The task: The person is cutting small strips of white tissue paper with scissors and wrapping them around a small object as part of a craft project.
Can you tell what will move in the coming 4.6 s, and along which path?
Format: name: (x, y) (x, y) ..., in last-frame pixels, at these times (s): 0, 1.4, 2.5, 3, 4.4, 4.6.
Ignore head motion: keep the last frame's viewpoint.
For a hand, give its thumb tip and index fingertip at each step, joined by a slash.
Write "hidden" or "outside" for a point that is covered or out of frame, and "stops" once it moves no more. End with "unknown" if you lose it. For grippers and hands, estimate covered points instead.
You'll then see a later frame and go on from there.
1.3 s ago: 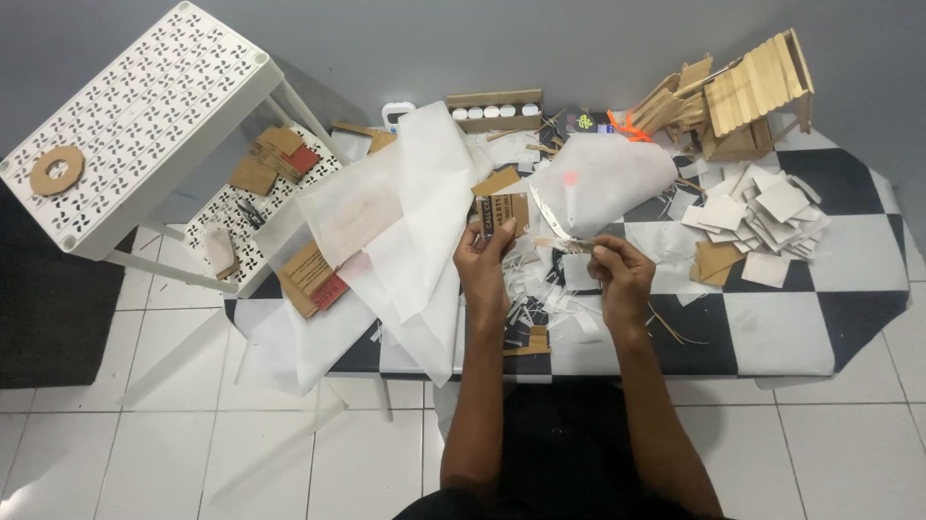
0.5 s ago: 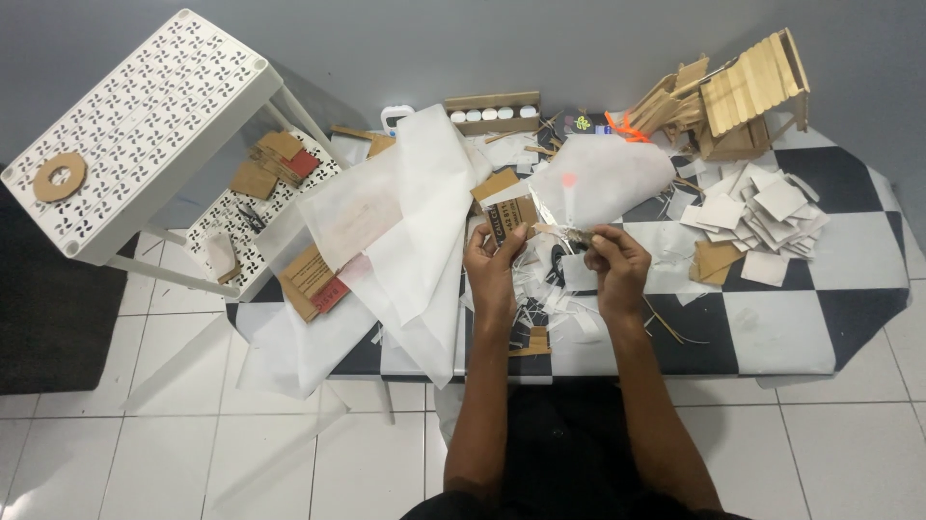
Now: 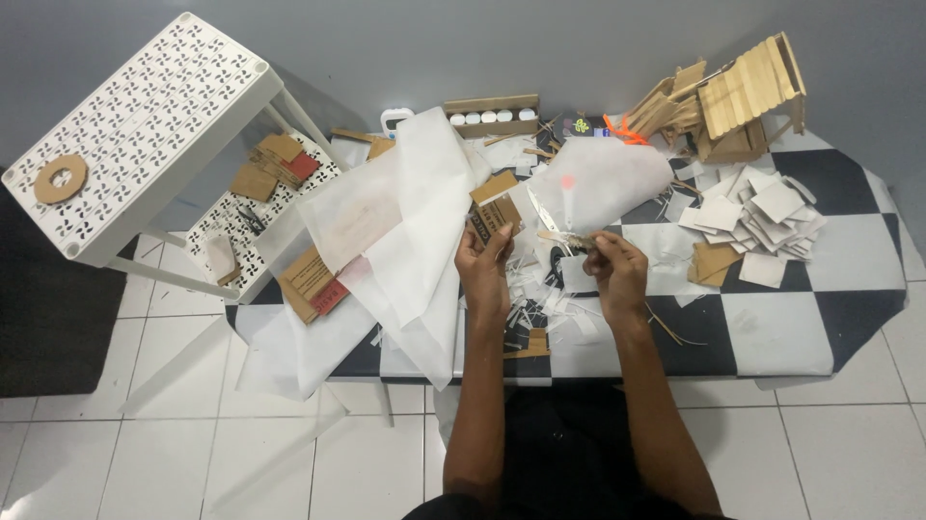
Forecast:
small brown cardboard square: (496, 218) (497, 235) (499, 238) (497, 236) (517, 240) (509, 238)
thin wooden glue applicator stick: (572, 240) (555, 239) (558, 241) (553, 241) (566, 220) (573, 220)
left hand: (511, 224)/(491, 215) (501, 225)/(480, 222) (504, 229)/(483, 227) (504, 230)/(485, 228) (529, 239)/(512, 222) (516, 235)/(501, 221)
right hand: (597, 239)/(588, 235) (579, 246)/(575, 241) (581, 245)/(576, 243) (576, 245)/(569, 243) (589, 221)/(582, 220) (599, 224)/(592, 222)

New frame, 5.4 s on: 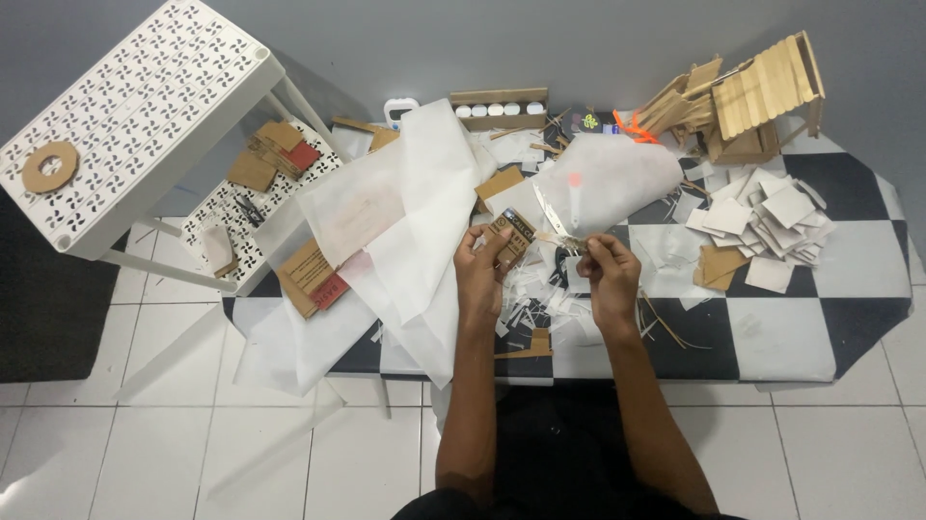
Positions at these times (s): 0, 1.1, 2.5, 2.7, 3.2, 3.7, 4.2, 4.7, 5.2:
thin wooden glue applicator stick: (570, 243) (589, 222) (564, 239) (576, 243) (561, 245) (566, 241) (588, 238) (600, 237) (647, 294)
left hand: (509, 230)/(497, 226) (513, 230)/(495, 227) (506, 221)/(493, 220) (499, 218)/(488, 217) (513, 231)/(492, 223) (524, 229)/(510, 222) (512, 222)/(495, 211) (511, 222)/(495, 215) (534, 231)/(523, 228)
right hand: (591, 241)/(585, 240) (616, 234)/(608, 231) (595, 242)/(588, 239) (604, 244)/(597, 240) (595, 247)/(586, 244) (595, 243)/(588, 240) (619, 242)/(612, 239) (629, 241)/(621, 239) (673, 292)/(671, 290)

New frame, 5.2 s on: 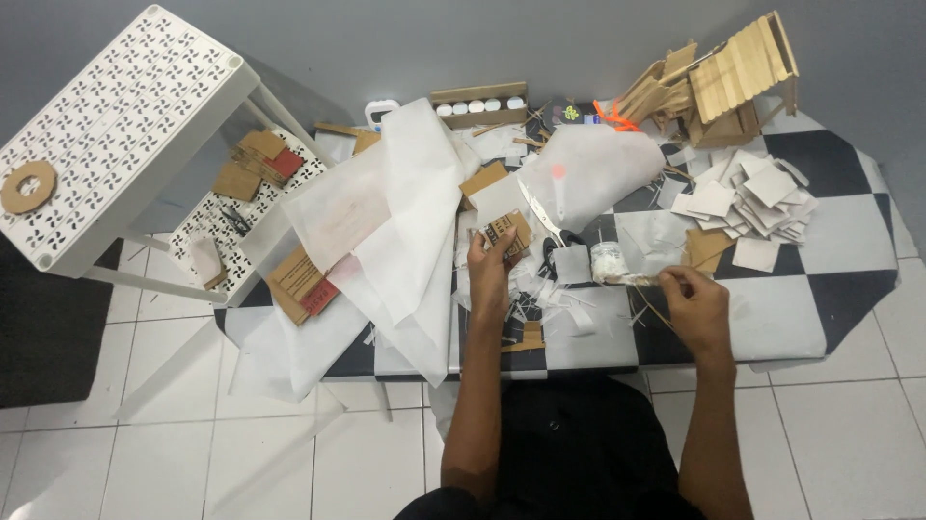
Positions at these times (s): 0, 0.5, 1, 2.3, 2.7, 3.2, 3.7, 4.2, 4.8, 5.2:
small brown cardboard square: (508, 235) (506, 240) (514, 238) (519, 234) (536, 237) (540, 238) (535, 240) (533, 240) (538, 244) (535, 248)
thin wooden glue applicator stick: (637, 280) (613, 227) (614, 212) (653, 207) stops
small white tissue paper square: (572, 264) (572, 264) (572, 264) (530, 226) (537, 232) (541, 233) (537, 237) (534, 237) (540, 242) (537, 247)
small white glue pot: (608, 260) (596, 229) (599, 212) (624, 212) stops
left hand: (518, 223)/(507, 220) (518, 232)/(507, 229) (520, 237)/(517, 228) (514, 232)/(523, 220) (532, 225)/(527, 221) (532, 226)/(529, 225) (520, 231)/(507, 232) (520, 231)/(514, 221) (533, 233)/(526, 228) (526, 231)/(522, 227)
right hand: (661, 276)/(659, 274) (628, 222)/(628, 223) (606, 206)/(614, 188) (538, 226)/(549, 233) (543, 228)/(559, 231) (545, 232)/(565, 231) (550, 235)/(565, 235) (550, 244)/(567, 236) (552, 221)/(575, 209) (550, 226)/(571, 213)

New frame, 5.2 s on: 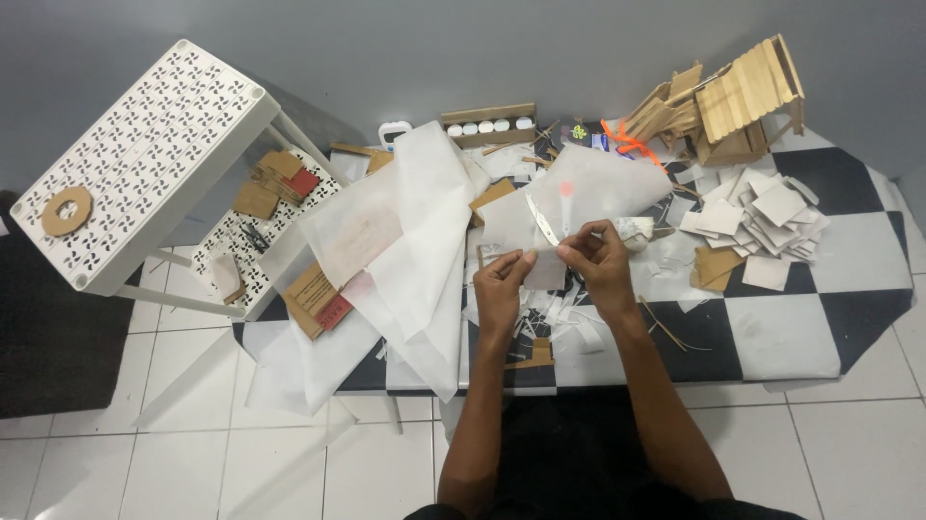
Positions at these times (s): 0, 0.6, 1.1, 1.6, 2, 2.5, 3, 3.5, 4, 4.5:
small brown cardboard square: (544, 269) (529, 246) (499, 160) (513, 175) (506, 205) (518, 214) (520, 211) (525, 217) (532, 222) (534, 224)
small white tissue paper square: (546, 269) (537, 250) (520, 158) (536, 173) (528, 200) (540, 210) (541, 205) hidden hidden hidden
black-handled scissors: (553, 238) (553, 238) (555, 245) (559, 257) (554, 277) (556, 267) (555, 262) (556, 261) (560, 254) (561, 256)
left hand: (535, 253)/(531, 248) (531, 250)/(514, 234) (515, 174)/(499, 157) (530, 192)/(515, 175) (525, 219)/(506, 199) (542, 223)/(525, 209) (544, 220)/(526, 207) (545, 226)/(528, 213) (549, 233)/(532, 217) (553, 236)/(537, 219)
right hand: (559, 248)/(579, 235) (543, 251)/(546, 243) (556, 278)/(564, 254) (550, 303)/(555, 250) (540, 312)/(543, 270) (542, 303)/(545, 269) (543, 299)/(545, 268) (539, 294)/(546, 266) (541, 282)/(548, 261) (541, 283)/(550, 266)

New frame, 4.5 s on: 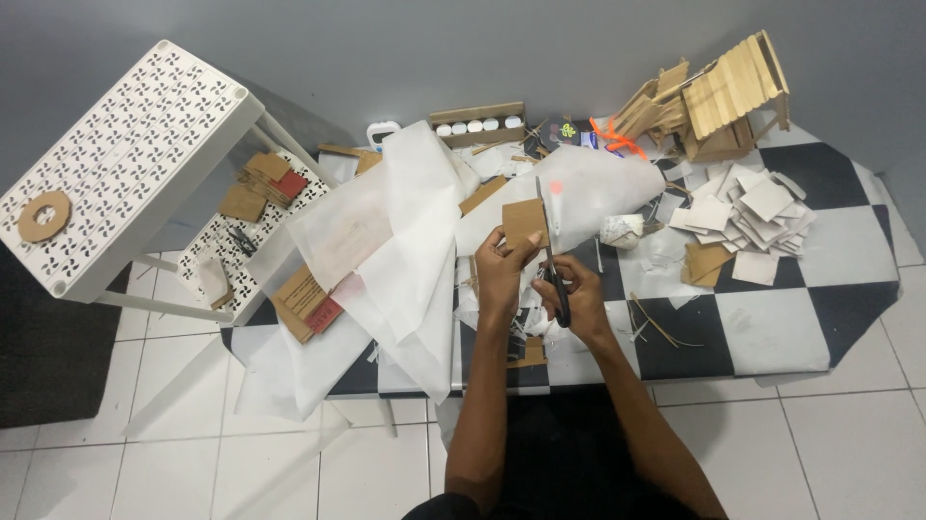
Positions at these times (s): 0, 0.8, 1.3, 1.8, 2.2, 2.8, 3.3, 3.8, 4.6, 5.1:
small brown cardboard square: (524, 224) (527, 227) (528, 229) (487, 233) (487, 235) (497, 240) (498, 240) (502, 242) (497, 240) (493, 236)
black-handled scissors: (551, 256) (554, 251) (555, 253) (539, 272) (538, 275) (545, 269) (538, 275) (538, 275) (546, 267) (539, 272)
left hand: (543, 236)/(526, 219) (545, 241)/(532, 223) (544, 244)/(533, 229) (505, 232)/(498, 225) (500, 237)/(496, 230) (513, 237)/(503, 232) (516, 239)/(505, 230) (522, 239)/(510, 233) (517, 240)/(506, 234) (503, 237)/(502, 231)
right hand: (532, 284)/(540, 266) (533, 276)/(535, 257) (534, 279)/(543, 265) (526, 305)/(528, 280) (524, 308)/(525, 282) (528, 301)/(532, 270) (525, 309)/(526, 278) (526, 310)/(528, 282) (533, 300)/(538, 278) (529, 306)/(529, 281)

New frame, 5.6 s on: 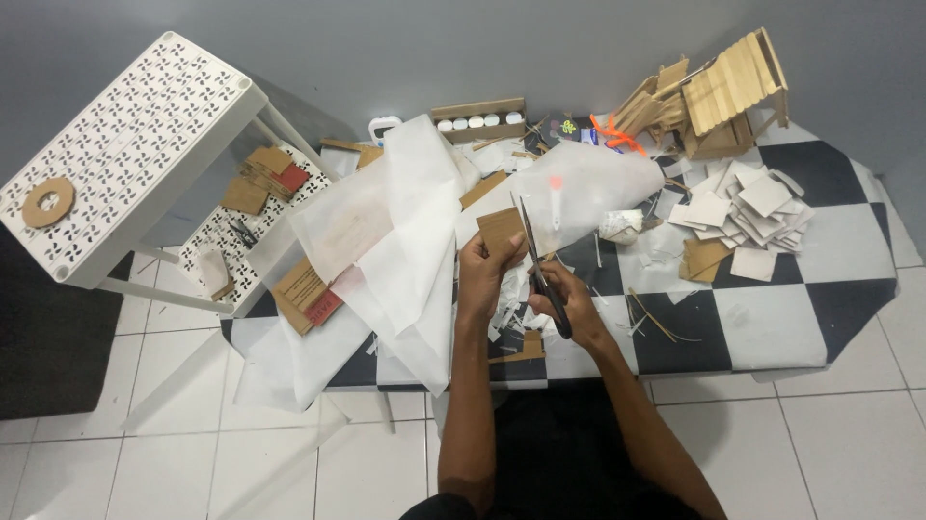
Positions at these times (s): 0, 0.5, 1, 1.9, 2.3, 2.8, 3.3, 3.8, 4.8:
small brown cardboard square: (502, 233) (512, 231) (521, 234) (497, 232) (498, 236) (510, 234) (509, 236) (508, 245) (453, 273)
black-handled scissors: (537, 266) (543, 260) (550, 261) (536, 266) (536, 268) (542, 262) (545, 259) (582, 241) (587, 257)
left hand: (521, 234)/(512, 227) (533, 236)/(523, 231) (541, 238)/(526, 222) (524, 236)/(513, 228) (523, 241)/(513, 234) (535, 239)/(524, 233) (535, 239)/(524, 236) (505, 245)/(514, 250) (454, 278)/(451, 256)
right hand: (525, 299)/(526, 273) (530, 292)/(535, 269) (533, 291)/(540, 270) (527, 305)/(529, 275) (526, 307)/(529, 281) (530, 295)/(535, 272) (532, 293)/(541, 273) (589, 275)/(597, 251) (512, 233)/(499, 208)

